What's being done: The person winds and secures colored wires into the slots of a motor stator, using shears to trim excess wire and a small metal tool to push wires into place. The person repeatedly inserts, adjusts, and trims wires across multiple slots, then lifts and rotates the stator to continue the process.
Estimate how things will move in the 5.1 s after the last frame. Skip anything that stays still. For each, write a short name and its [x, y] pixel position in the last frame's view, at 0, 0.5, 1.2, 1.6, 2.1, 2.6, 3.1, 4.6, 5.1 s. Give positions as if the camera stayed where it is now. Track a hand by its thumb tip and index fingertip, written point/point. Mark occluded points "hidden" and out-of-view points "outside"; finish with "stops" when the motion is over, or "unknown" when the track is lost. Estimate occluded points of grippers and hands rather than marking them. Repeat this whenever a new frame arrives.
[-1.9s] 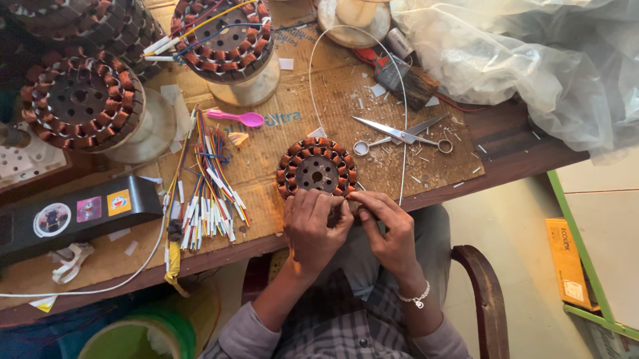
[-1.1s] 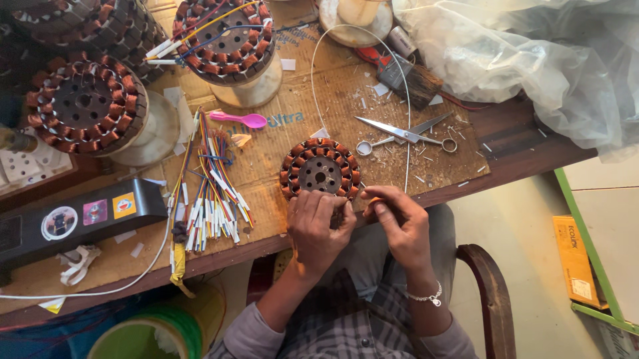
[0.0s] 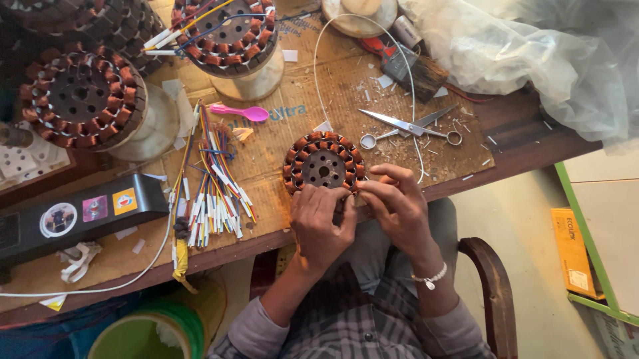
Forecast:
right hand: [364, 195]/[364, 184] [362, 206]/[358, 188] [362, 202]/[362, 188] [361, 201]/[358, 189] [362, 206]/[362, 188] [360, 193]/[363, 212] [361, 202]/[359, 190] [372, 206]/[361, 190] [363, 193]/[369, 187]

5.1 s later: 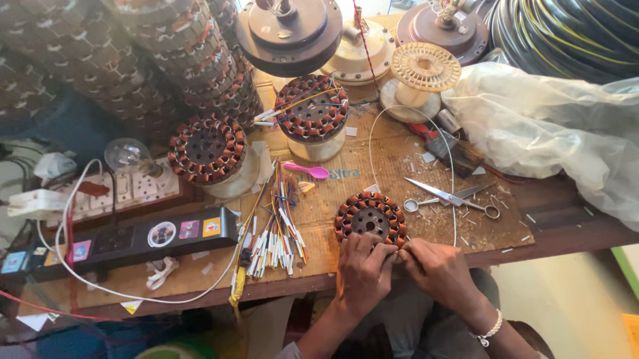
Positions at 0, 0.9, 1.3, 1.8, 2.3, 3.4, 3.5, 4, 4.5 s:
copper-wound motor stator: [370, 224] [364, 224] [351, 227] [371, 231] [368, 241] [378, 241] stops
yellow lead wire with white sleeve: hidden hidden hidden hidden hidden [417, 328] [415, 328] [406, 321] [412, 307]
left hand: [391, 259]/[393, 251] [386, 257]/[386, 251] [376, 257]/[376, 248] [388, 282]/[396, 206] [400, 257]/[386, 194] [406, 326]/[407, 322] [404, 326]/[407, 321] [389, 308]/[394, 312] [379, 298]/[383, 303]
right hand: [403, 258]/[408, 253] [400, 259]/[401, 250] [384, 264]/[391, 277] [416, 333]/[412, 335] [425, 338]/[423, 335] [412, 330]/[413, 317] [417, 329]/[418, 319] [419, 329]/[417, 324] [447, 313]/[444, 306]

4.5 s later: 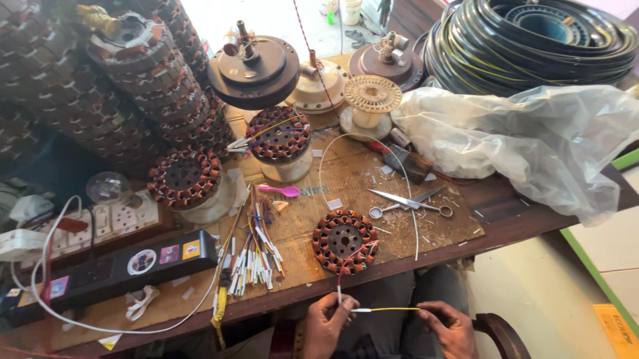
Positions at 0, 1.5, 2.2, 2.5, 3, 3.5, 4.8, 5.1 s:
copper-wound motor stator: [344, 241] [344, 241] [323, 237] [322, 238] [324, 238] [316, 242] stops
yellow lead wire with white sleeve: [385, 309] hidden [266, 262] [270, 274] [292, 277] [292, 277] hidden hidden
left hand: [349, 301]/[355, 306] [353, 309]/[354, 296] [250, 261]/[250, 252] [268, 263]/[269, 253] [303, 229]/[305, 218] [296, 250]/[300, 245] [345, 250]/[343, 243] [345, 250]/[343, 243]
right hand: [423, 313]/[420, 307] [365, 310]/[370, 309] [333, 257]/[335, 241] [345, 255]/[349, 249] [353, 257]/[357, 251] [348, 260]/[351, 255] [356, 256]/[356, 253] [358, 256]/[359, 255]

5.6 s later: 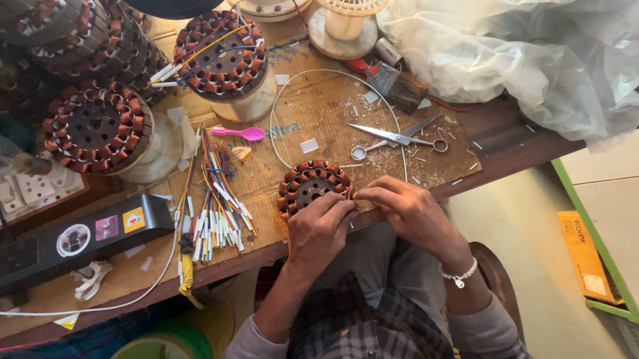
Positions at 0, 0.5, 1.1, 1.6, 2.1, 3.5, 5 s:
right hand: [384, 208]/[361, 195] [366, 211]/[362, 198] [373, 206]/[374, 198] [364, 194]/[366, 188] [361, 218]/[364, 210] [360, 205]/[361, 196] [363, 205]/[366, 197]

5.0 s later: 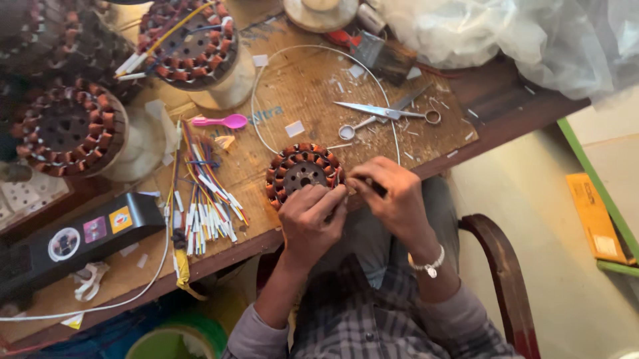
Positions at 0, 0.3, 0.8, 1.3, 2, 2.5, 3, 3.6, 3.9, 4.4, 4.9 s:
right hand: [355, 186]/[357, 178] [354, 181]/[357, 174] [351, 207]/[353, 197] [354, 209]/[356, 198] [352, 183]/[353, 176] [354, 193]/[355, 185] [351, 194]/[352, 185] [359, 207]/[358, 198] [352, 198]/[352, 189] [358, 186]/[358, 179] [356, 205]/[359, 196]

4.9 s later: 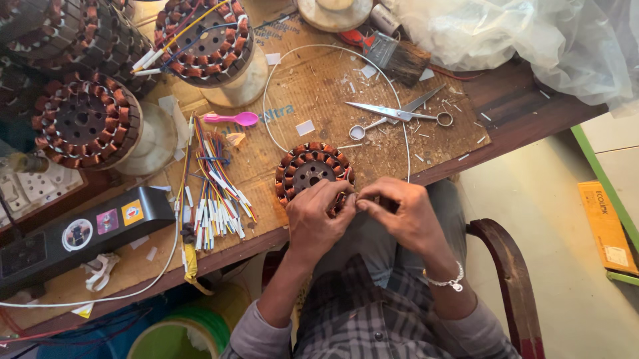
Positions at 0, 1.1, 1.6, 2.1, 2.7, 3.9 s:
right hand: [361, 204]/[364, 195] [357, 186]/[360, 179] [358, 191]/[361, 184] [363, 194]/[365, 187] [361, 196]/[361, 188] [357, 203]/[363, 192]

